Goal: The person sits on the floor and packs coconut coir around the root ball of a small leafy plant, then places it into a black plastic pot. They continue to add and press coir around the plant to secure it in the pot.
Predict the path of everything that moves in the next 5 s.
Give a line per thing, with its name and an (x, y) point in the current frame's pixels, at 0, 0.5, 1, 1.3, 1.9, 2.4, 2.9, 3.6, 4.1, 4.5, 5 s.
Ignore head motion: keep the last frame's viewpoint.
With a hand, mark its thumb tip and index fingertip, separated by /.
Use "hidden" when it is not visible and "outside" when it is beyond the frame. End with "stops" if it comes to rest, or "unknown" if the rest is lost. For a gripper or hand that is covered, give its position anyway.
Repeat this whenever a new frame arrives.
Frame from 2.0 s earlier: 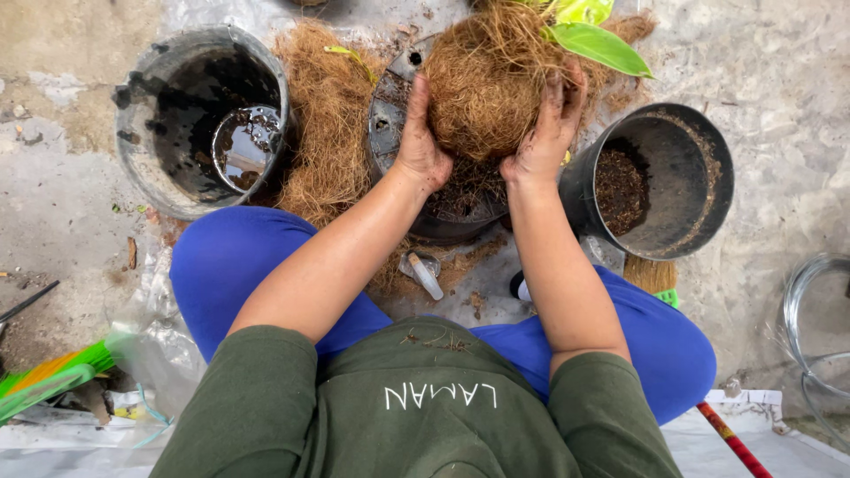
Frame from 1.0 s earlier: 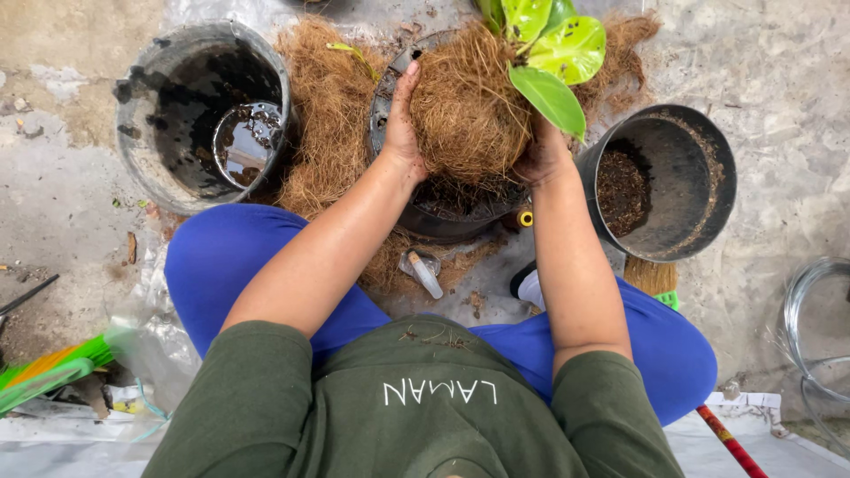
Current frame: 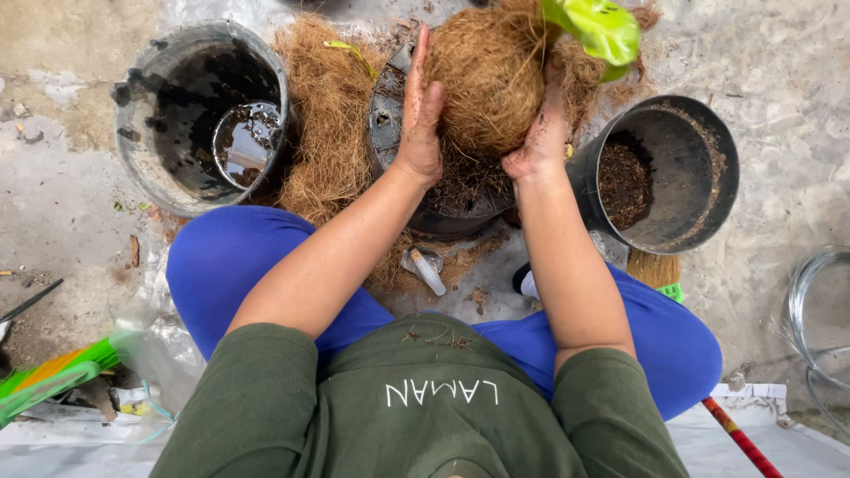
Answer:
leafy plant with coir-wrapped root ball: (487, 80) (465, 91) (480, 74) (465, 73) (467, 81) (468, 88) (479, 88) (486, 80) (485, 104) (472, 110) (440, 77)
left hand: (427, 84)/(419, 31) (393, 61)/(434, 61) (411, 69)/(411, 54) (405, 46)/(447, 44) (408, 45)/(446, 53) (397, 56)/(442, 49) (406, 54)/(423, 32) (478, 90)/(437, 38) (487, 96)/(466, 48) (473, 73)/(465, 34) (412, 30)/(415, 21)
right hand: (555, 62)/(523, 46) (488, 118)/(518, 42) (486, 86)/(538, 39) (449, 156)/(532, 40) (556, 73)/(542, 39) (539, 85)/(503, 66) (551, 63)/(514, 48) (530, 86)/(550, 55) (491, 138)/(524, 56) (464, 153)/(505, 58) (545, 82)/(558, 46)

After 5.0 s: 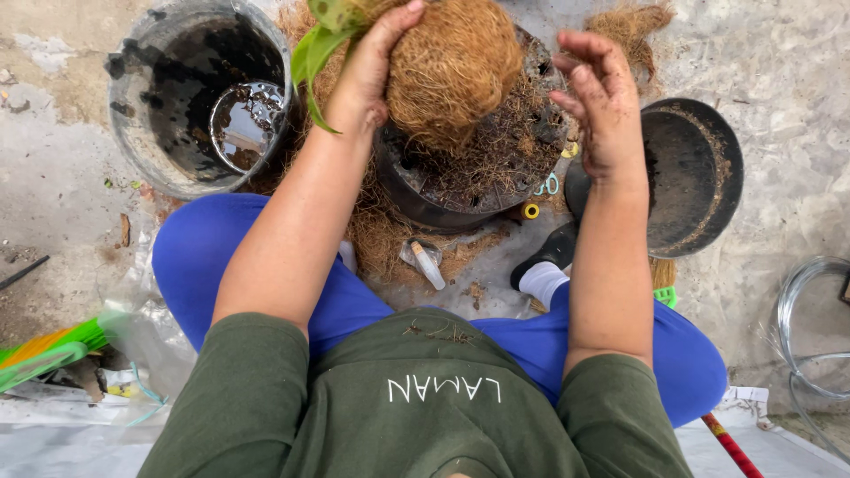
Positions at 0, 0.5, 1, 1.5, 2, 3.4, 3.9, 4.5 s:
leafy plant with coir-wrapped root ball: (449, 66) (426, 68) (421, 71) (449, 113) (442, 143) (468, 177) (460, 113) (430, 53)
left hand: (423, 15)/(425, 6) (373, 11)/(400, 5) (378, 20)/(400, 18) (447, 69)/(441, 25) (455, 119)/(452, 81) (474, 132)/(476, 133) (448, 67)/(433, 58) (361, 6)/(386, 1)
right hand: (557, 77)/(572, 41) (479, 151)/(472, 139) (567, 102)/(566, 118) (672, 81)/(651, 92) (664, 34)/(648, 39) (594, 21)/(592, 29) (558, 90)/(549, 106) (475, 170)/(488, 189)

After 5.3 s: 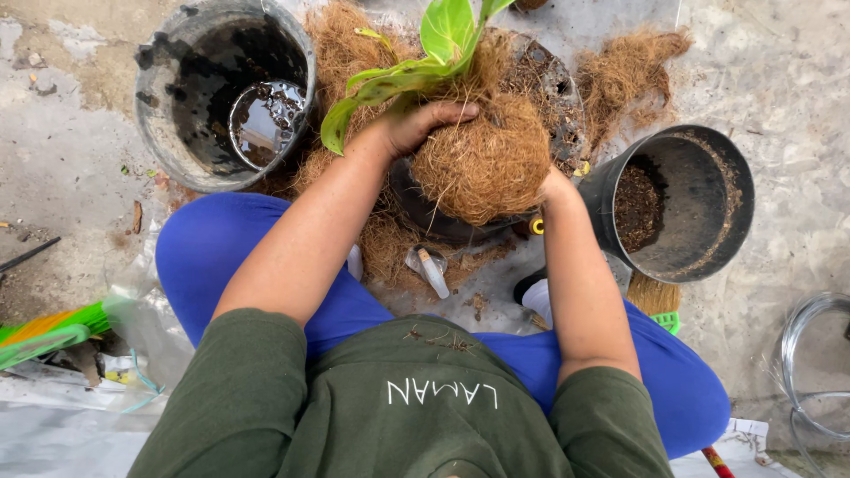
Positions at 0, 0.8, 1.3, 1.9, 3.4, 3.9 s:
leafy plant with coir-wrapped root ball: (481, 153) (480, 118) (479, 113) (486, 100) (482, 124) (478, 126)
left hand: (470, 113)/(473, 100) (497, 94)/(485, 71) (461, 57)/(472, 63) (459, 37)/(467, 19) (467, 67)/(478, 56) (480, 101)/(479, 88)
right hand: (501, 147)/(489, 141) (514, 119)/(517, 102) (503, 118)/(511, 107) (448, 170)/(451, 190) (524, 84)/(525, 71) (514, 103)/(524, 94)

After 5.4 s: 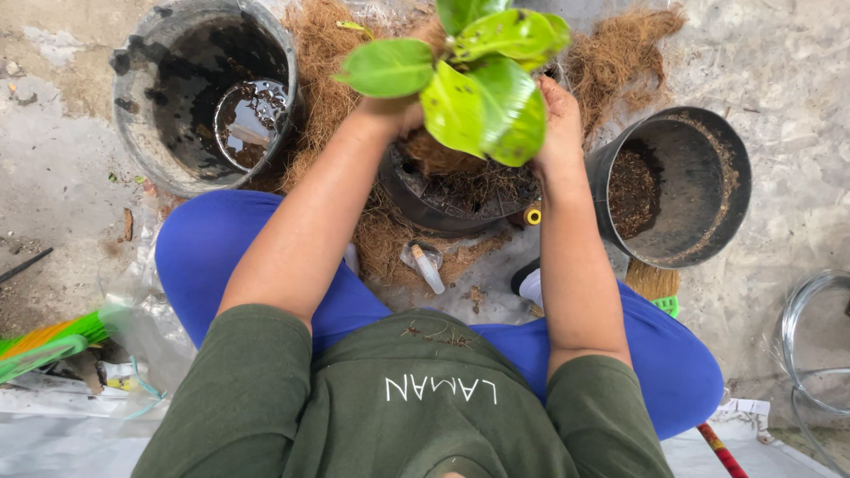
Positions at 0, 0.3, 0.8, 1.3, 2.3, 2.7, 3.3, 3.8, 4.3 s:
leafy plant with coir-wrapped root ball: (462, 109) (476, 119) (474, 109) (460, 67) (478, 117) (477, 115) (464, 70) (462, 107) (468, 118)
left hand: (469, 90)/(464, 57) (469, 104)/(463, 58) (480, 87)/(491, 70) (417, 15)/(435, 6) (482, 107)/(460, 49) (481, 97)/(460, 59) (424, 23)/(436, 6) (441, 55)/(454, 45) (453, 44)/(471, 53)
right hand: (528, 86)/(519, 86) (508, 100)/(506, 83) (493, 118)/(492, 112) (446, 155)/(455, 169) (510, 96)/(514, 80) (514, 100)/(511, 95) (441, 159)/(444, 166) (528, 108)/(528, 117) (526, 100)/(518, 86)

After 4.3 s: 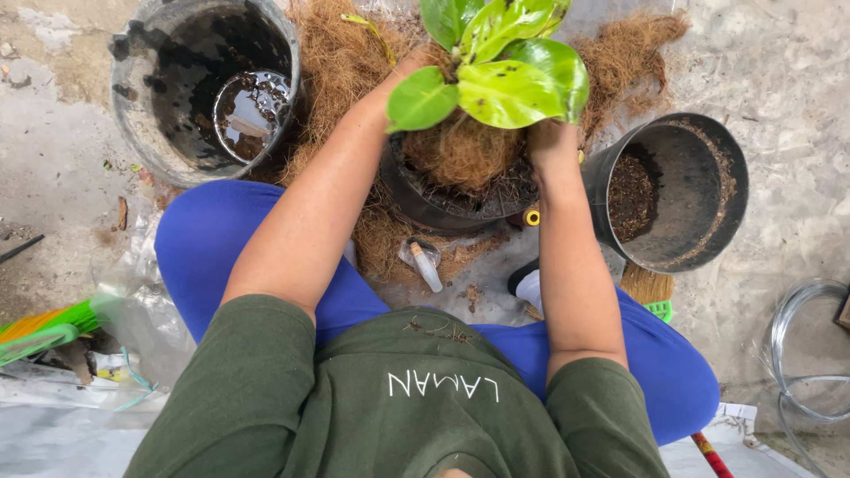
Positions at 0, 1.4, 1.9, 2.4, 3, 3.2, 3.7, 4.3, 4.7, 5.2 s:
leafy plant with coir-wrapped root ball: (470, 117) (465, 60) (472, 92) (485, 107) (480, 118) (475, 110) (473, 60) (476, 119) (477, 123) (476, 102)
left hand: (458, 42)/(475, 51) (409, 3)/outside (446, 45)/(451, 33) (479, 107)/(474, 65) (486, 126)/(495, 79) (488, 111)/(477, 61) (421, 23)/(445, 7) (462, 120)/(474, 79) (479, 140)/(490, 70) (455, 69)/(433, 26)
right hand: (528, 101)/(521, 86) (458, 149)/(464, 158) (532, 99)/(531, 114) (554, 84)/(534, 75) (516, 104)/(536, 97) (515, 107)/(526, 109) (460, 144)/(469, 158) (529, 106)/(516, 100) (510, 111)/(523, 89) (525, 68)/(540, 44)

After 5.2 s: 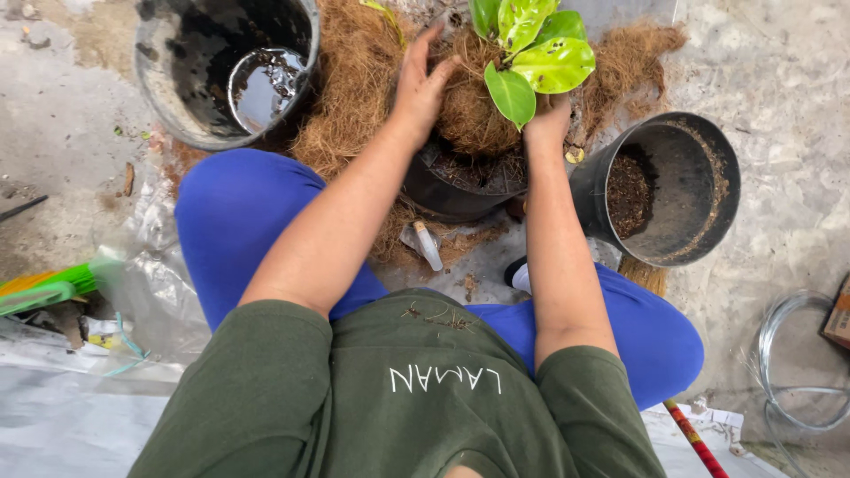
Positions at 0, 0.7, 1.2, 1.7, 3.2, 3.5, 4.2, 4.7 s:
leafy plant with coir-wrapped root ball: (483, 96) (520, 94) (534, 100) (538, 94) (544, 87) (537, 101) (536, 92) (519, 90)
left hand: (465, 59)/(446, 19) (467, 24)/(488, 17) (484, 12)/(503, 26) (504, 26)/(512, 29) (490, 28)/(504, 26) (488, 50)/(505, 42) (494, 35)/(508, 40) (447, 32)/(489, 36)
right hand: (532, 67)/(547, 46) (614, 53)/(577, 32) (610, 61)/(585, 35) (639, 53)/(602, 35) (636, 55)/(603, 39) (612, 68)/(584, 49) (571, 75)/(586, 57) (585, 78)/(563, 71)

